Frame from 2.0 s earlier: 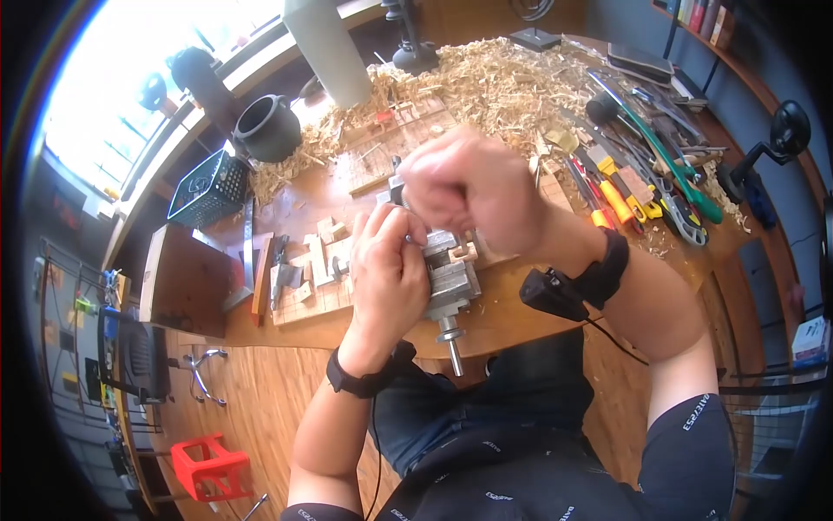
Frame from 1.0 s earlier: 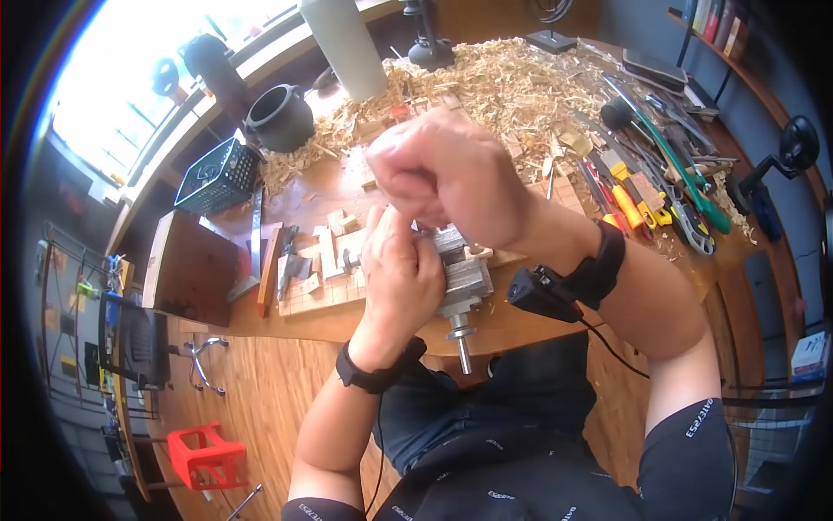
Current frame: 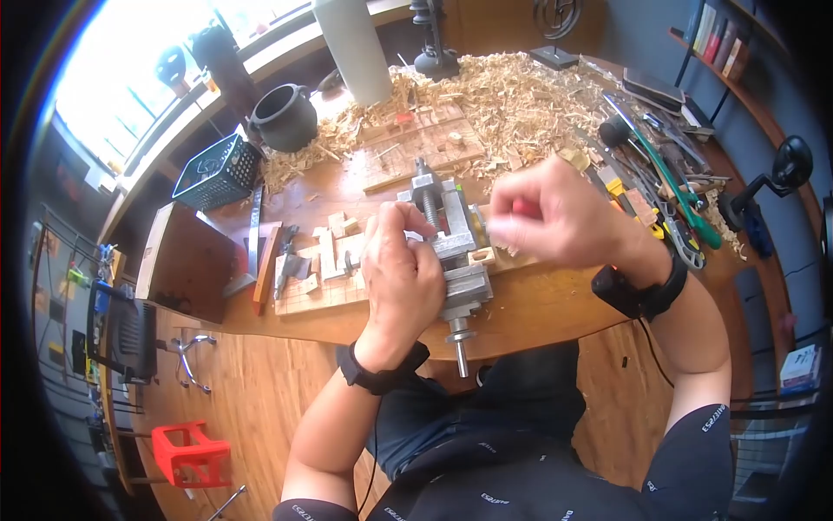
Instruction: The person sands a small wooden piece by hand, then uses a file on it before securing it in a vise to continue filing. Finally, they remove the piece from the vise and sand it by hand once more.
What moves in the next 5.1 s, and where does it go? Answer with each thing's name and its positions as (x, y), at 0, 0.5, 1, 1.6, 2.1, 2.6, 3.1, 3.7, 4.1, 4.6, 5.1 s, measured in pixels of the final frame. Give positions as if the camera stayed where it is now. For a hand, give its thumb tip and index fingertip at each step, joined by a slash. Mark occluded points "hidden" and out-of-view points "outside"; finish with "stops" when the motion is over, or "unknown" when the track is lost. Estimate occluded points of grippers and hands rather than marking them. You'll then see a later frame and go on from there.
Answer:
small metal file with red handle: (518, 208) hidden hidden (505, 228) (480, 239) (458, 248) (439, 255) (436, 271) (473, 271) (501, 272) (498, 270)
right hand: (495, 231)/(517, 234) (496, 263)/(501, 251) (497, 262)/(500, 251) (622, 185)/(613, 226) (444, 218)/(483, 260) (411, 201)/(409, 248) (458, 203)/(495, 255) (466, 251)/(516, 283) (525, 359)/(520, 329) (512, 344)/(521, 295) (520, 331)/(509, 286)

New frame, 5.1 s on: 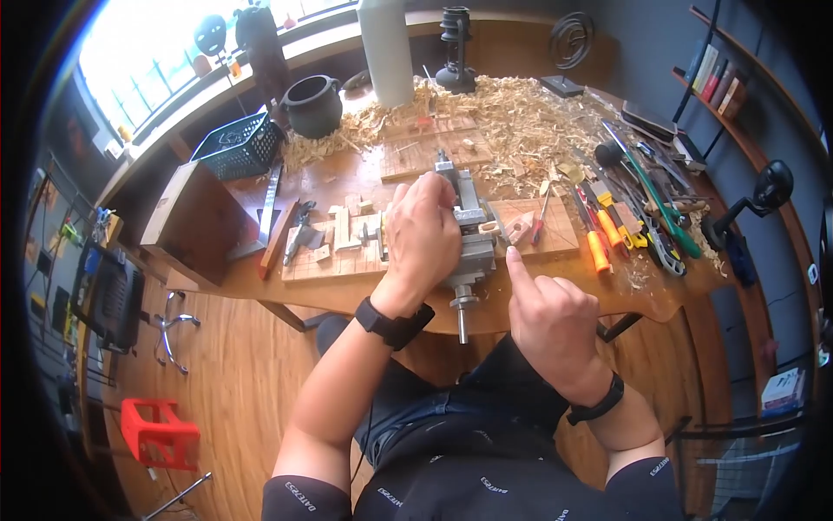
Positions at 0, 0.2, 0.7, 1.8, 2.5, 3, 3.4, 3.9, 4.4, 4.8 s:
small metal file with red handle: (505, 238) (506, 242) (502, 245) (503, 238) (505, 233) (501, 221) (518, 238) (487, 256) (474, 242) (508, 215)
metal cross-slide vise: (467, 232) (467, 232) (467, 232) (467, 232) (467, 232) (467, 232) (467, 232) (447, 214) (439, 205) (459, 204)
left hand: (438, 206)/(446, 201) (438, 206)/(446, 201) (440, 203)/(446, 200) (444, 201)/(446, 196) (477, 260)/(443, 201) (475, 252)/(427, 190) (419, 291)/(395, 268) (415, 285)/(384, 254) (406, 267)/(387, 251) (459, 193)/(451, 176)
right hand: (521, 296)/(514, 252) (520, 304)/(512, 263) (514, 306)/(510, 264) (509, 303)/(509, 259) (514, 284)/(510, 241) (513, 271)/(507, 227) (510, 270)/(518, 271) (468, 294)/(482, 289) (464, 282)/(477, 278) (523, 247)/(518, 218)

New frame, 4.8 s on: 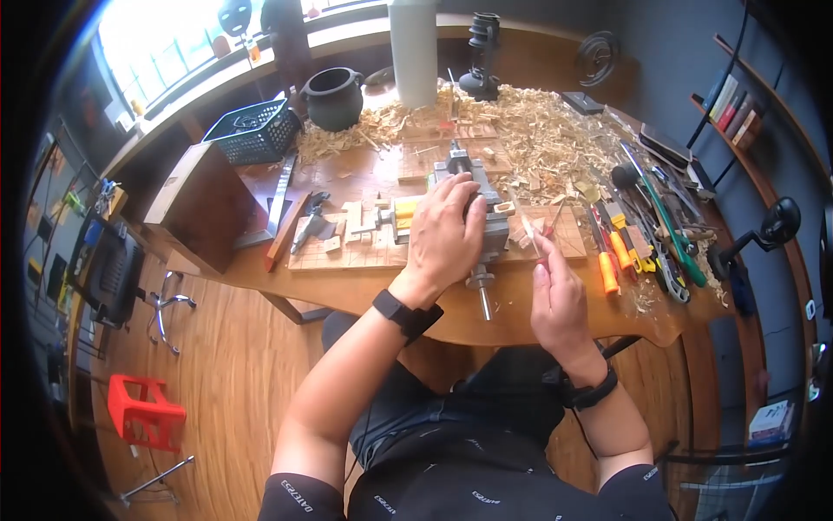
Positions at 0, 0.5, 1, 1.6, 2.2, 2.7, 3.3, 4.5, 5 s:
small metal file with red handle: (530, 231) (532, 223) (516, 224) (513, 220) (519, 225) (522, 229) (523, 233) (580, 200) (560, 182)
right hand: (542, 264)/(539, 235) (536, 280)/(539, 232) (522, 281)/(524, 238) (523, 283)/(525, 236) (527, 282)/(527, 233) (529, 280)/(531, 237) (534, 277)/(529, 243) (569, 196)/(555, 189) (552, 151)/(552, 173)

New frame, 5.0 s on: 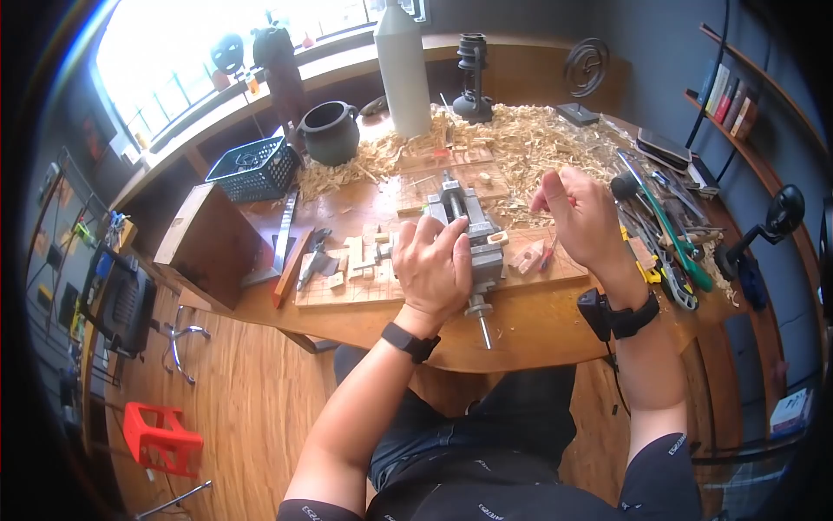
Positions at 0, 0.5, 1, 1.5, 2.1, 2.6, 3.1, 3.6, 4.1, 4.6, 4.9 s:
small metal file with red handle: (549, 208) (507, 224) (491, 229) (487, 230) (531, 226) (556, 224) (553, 227) stops
left hand: (462, 235)/(467, 221) (464, 238)/(464, 222) (464, 238)/(462, 222) (465, 238)/(462, 222) (455, 230)/(454, 214) (406, 147)/(404, 146) (433, 137)/(425, 141) (437, 159)/(432, 152) (441, 146)/(431, 152) (442, 141)/(428, 155) (443, 141)/(427, 162)
right hand: (538, 178)/(542, 199) (524, 151)/(522, 209) (515, 141)/(532, 210) (501, 154)/(531, 220) (526, 170)/(548, 204) (535, 211)/(551, 222) (529, 216)/(546, 226) stops

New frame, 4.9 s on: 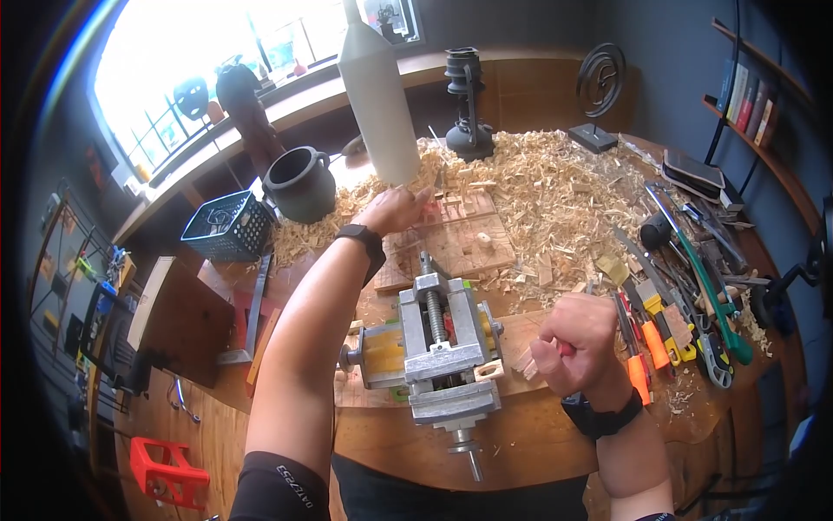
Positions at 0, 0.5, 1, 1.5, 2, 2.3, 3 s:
left hand: (431, 191)/(415, 216) (427, 192)/(412, 209) (425, 195)/(418, 202) (422, 189)/(412, 195) (408, 196)/(402, 197) (393, 208)/(396, 201) (397, 199)/(399, 194)

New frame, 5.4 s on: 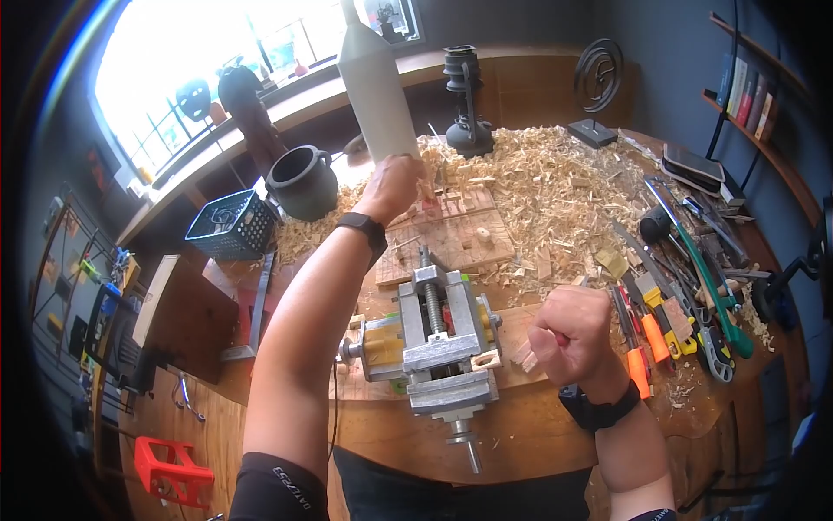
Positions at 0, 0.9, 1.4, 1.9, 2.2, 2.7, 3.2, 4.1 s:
thin pale wooden stick: hidden (372, 214) (380, 211) (378, 212) (378, 208) (378, 208) (378, 207) (335, 236)
left hand: (412, 177)/(421, 176) (365, 223)/(362, 227) (381, 222)/(376, 232) (377, 227)/(375, 223) (379, 224)/(375, 221) (382, 221)/(378, 220) (380, 225)/(376, 216) (388, 319)/(389, 311)

